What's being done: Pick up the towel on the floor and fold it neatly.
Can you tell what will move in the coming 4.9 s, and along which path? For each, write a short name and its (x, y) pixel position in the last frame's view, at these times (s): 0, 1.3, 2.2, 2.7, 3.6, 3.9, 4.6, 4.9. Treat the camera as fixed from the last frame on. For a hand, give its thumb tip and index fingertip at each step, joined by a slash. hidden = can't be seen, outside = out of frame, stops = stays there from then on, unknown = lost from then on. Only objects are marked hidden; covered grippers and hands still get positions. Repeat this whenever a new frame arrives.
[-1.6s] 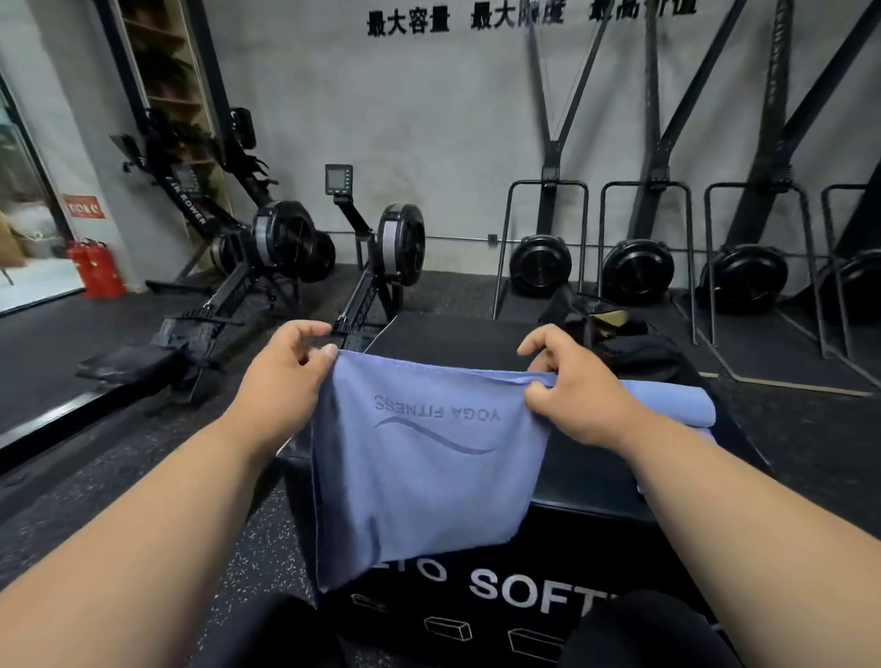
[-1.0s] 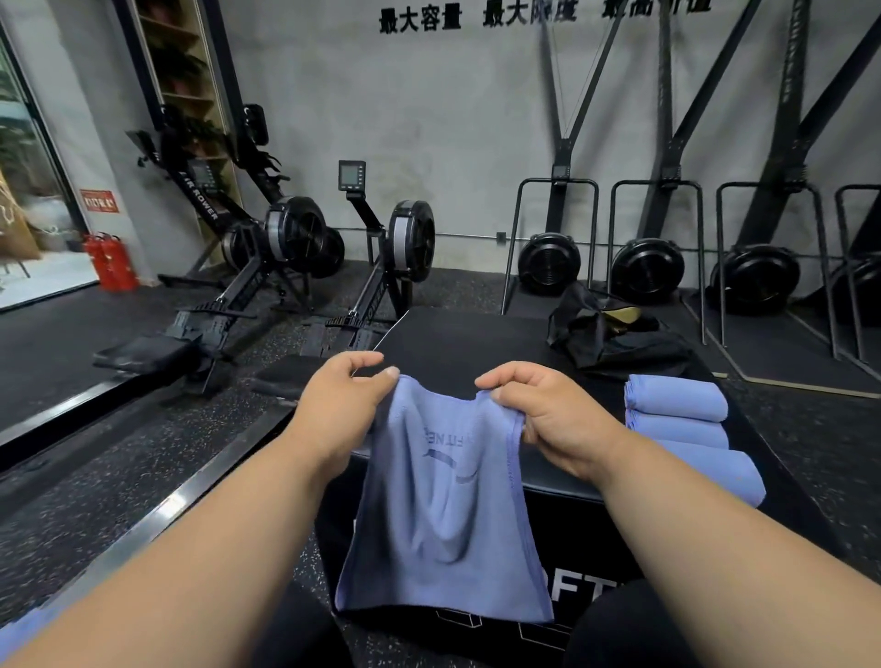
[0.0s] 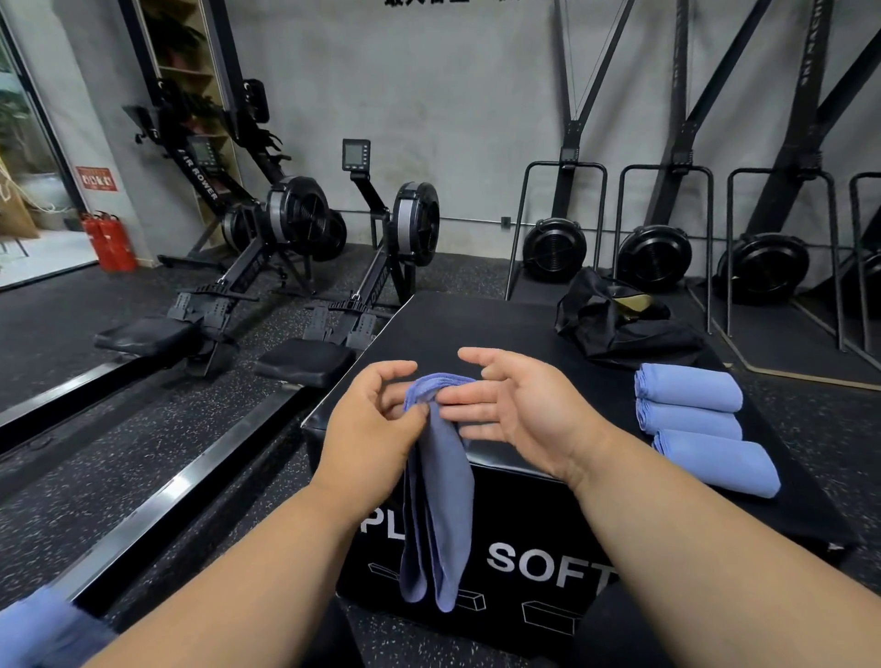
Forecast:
light blue microfiber towel: (439, 489) (429, 516) (437, 501) (443, 479) (452, 409) stops
left hand: (426, 408)/(418, 369) (443, 415)/(423, 385) (406, 437)/(404, 407) (408, 395)/(407, 374) (410, 471)/(417, 451) (416, 439)/(418, 415) (422, 423)/(419, 401) (432, 444)/(433, 419)
right hand: (480, 373)/(457, 356) (450, 408)/(445, 370) (488, 452)/(468, 420) (486, 415)/(473, 389) (494, 463)/(475, 439) (492, 440)/(482, 413) (485, 428)/(487, 413) (485, 425)/(489, 412)

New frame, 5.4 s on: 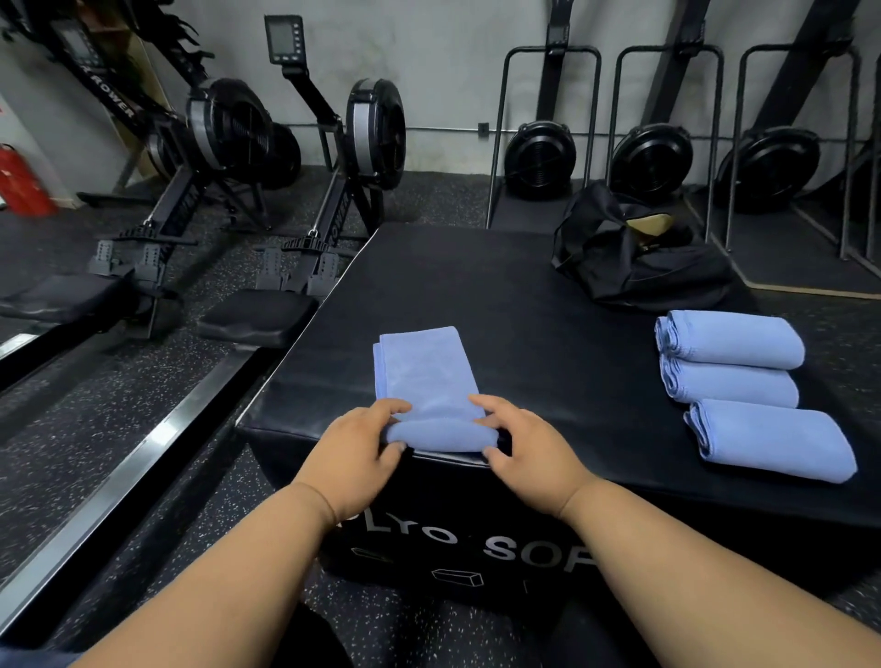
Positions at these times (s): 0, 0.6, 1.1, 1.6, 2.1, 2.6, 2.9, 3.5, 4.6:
light blue microfiber towel: (429, 393) (426, 395) (421, 398) (415, 414) (415, 393) (585, 422) (855, 431) outside hidden
left hand: (398, 439)/(406, 403) (392, 422)/(366, 389) (382, 450)/(403, 388) (385, 415)/(373, 389) (389, 402)/(366, 391) (474, 405)/(441, 382) (647, 395)/(580, 365) (726, 361)/(688, 370) outside
right hand: (490, 448)/(470, 395) (473, 407)/(481, 391) (467, 457)/(459, 388) (470, 400)/(477, 370) (462, 389)/(472, 372) (557, 396)/(567, 375) (742, 388)/(754, 377) (824, 370)/(839, 364) (159, 575)/(145, 576)

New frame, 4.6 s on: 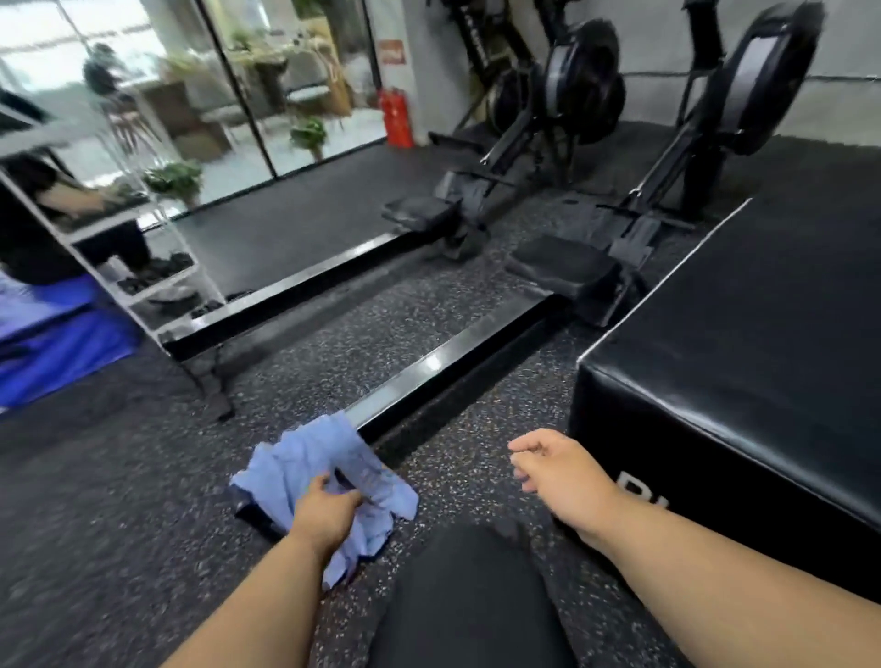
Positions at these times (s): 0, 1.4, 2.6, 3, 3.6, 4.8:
light blue microfiber towel: (335, 475) (314, 442) outside outside outside outside
left hand: (360, 501)/(347, 491) (311, 379)/(327, 343) (824, 546)/(829, 402) outside/(876, 662) (734, 401)/(699, 343) (735, 470)/(715, 376)
right hand: (517, 458)/(508, 454) (439, 398)/(434, 387) outside unknown

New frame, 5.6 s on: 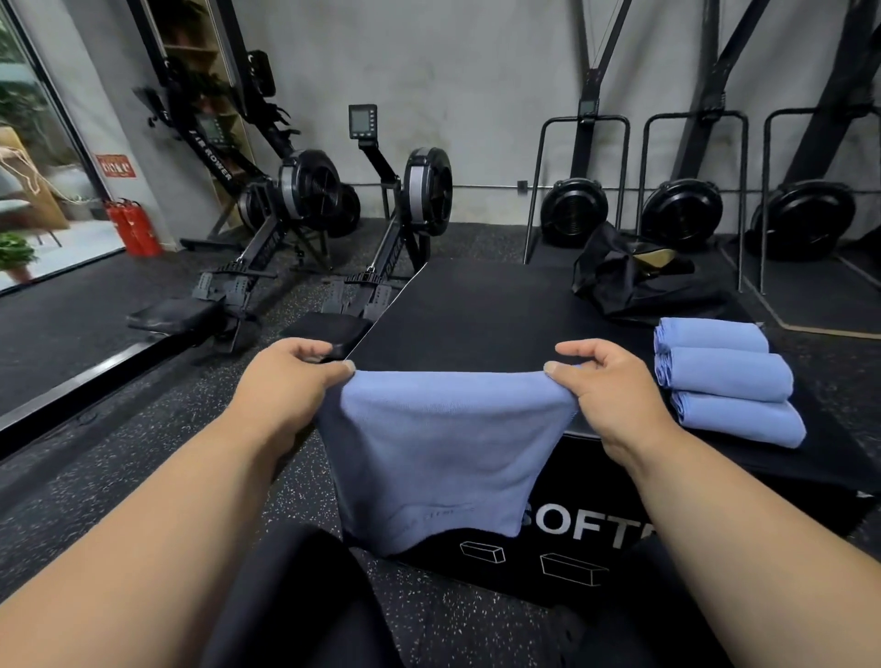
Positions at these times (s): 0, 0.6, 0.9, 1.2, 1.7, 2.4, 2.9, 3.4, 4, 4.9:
light blue microfiber towel: (440, 452) (480, 413) (472, 345) (468, 365) (467, 359) (467, 348) (461, 352) (462, 353) (466, 354) (473, 356)
left hand: (356, 362)/(335, 346) (392, 302)/(376, 296) (399, 228)/(392, 240) (417, 290)/(411, 296) (398, 381)/(378, 379) (403, 361)/(390, 351) (403, 378)/(391, 374) (400, 383)/(389, 371) (406, 382)/(392, 371) (405, 374)/(392, 350)
right hand: (546, 362)/(555, 347) (574, 300)/(585, 283) (564, 235)/(575, 220) (531, 302)/(548, 286) (533, 379)/(534, 364) (541, 381)/(543, 364) (526, 375)/(526, 358) (531, 378)/(530, 365) (549, 378)/(541, 363) (548, 376)/(541, 348)

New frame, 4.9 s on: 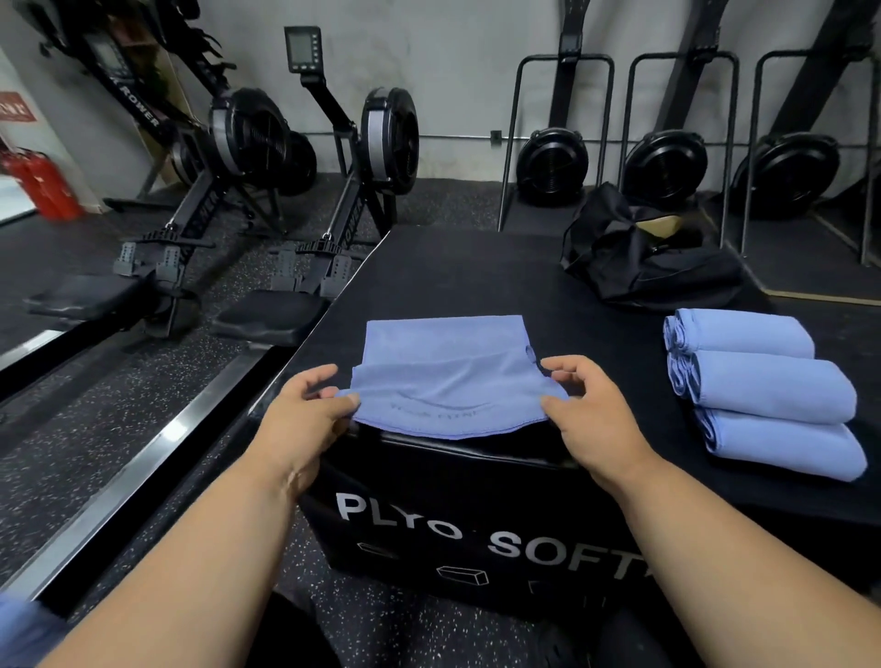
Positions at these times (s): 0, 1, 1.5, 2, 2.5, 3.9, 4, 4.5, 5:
light blue microfiber towel: (449, 376) (441, 520) (444, 536) (446, 623) (419, 641) (369, 582) (363, 580) (400, 586) (432, 592)
left hand: (358, 402)/(339, 368) (263, 437)/(257, 349) (312, 388)/(308, 312) (445, 411)/(434, 297) (447, 451)/(427, 360) (380, 403)/(352, 368) (376, 406)/(348, 374) (362, 434)/(332, 394) (370, 471)/(354, 410)
right hand: (549, 402)/(540, 366) (610, 393)/(617, 341) (627, 383)/(600, 314) (496, 414)/(441, 281) (470, 463)/(423, 300) (445, 517)/(440, 439) (454, 511)/(450, 442) (523, 472)/(503, 405) (542, 479)/(516, 409)

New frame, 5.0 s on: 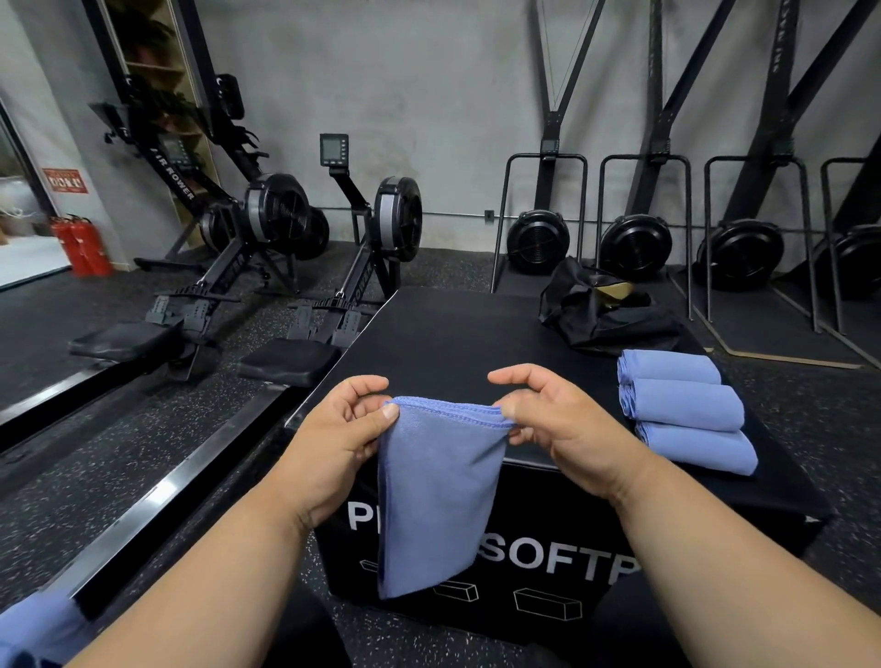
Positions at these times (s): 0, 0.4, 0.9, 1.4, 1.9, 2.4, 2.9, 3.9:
light blue microfiber towel: (436, 489) (434, 519) (436, 429) (440, 243) (441, 401) (439, 392) stops
left hand: (402, 413)/(390, 384) (402, 437)/(397, 408) (391, 339)/(394, 325) (398, 227)/(395, 206) (413, 457)/(418, 435) (408, 412)/(405, 390) (406, 423)/(402, 404) (417, 437)/(414, 404)
right hand: (501, 418)/(488, 384) (496, 452)/(473, 412) (472, 340)/(462, 315) (483, 241)/(475, 216) (494, 453)/(473, 435) (481, 408)/(476, 386) (480, 423)/(471, 399) (477, 439)/(468, 401)

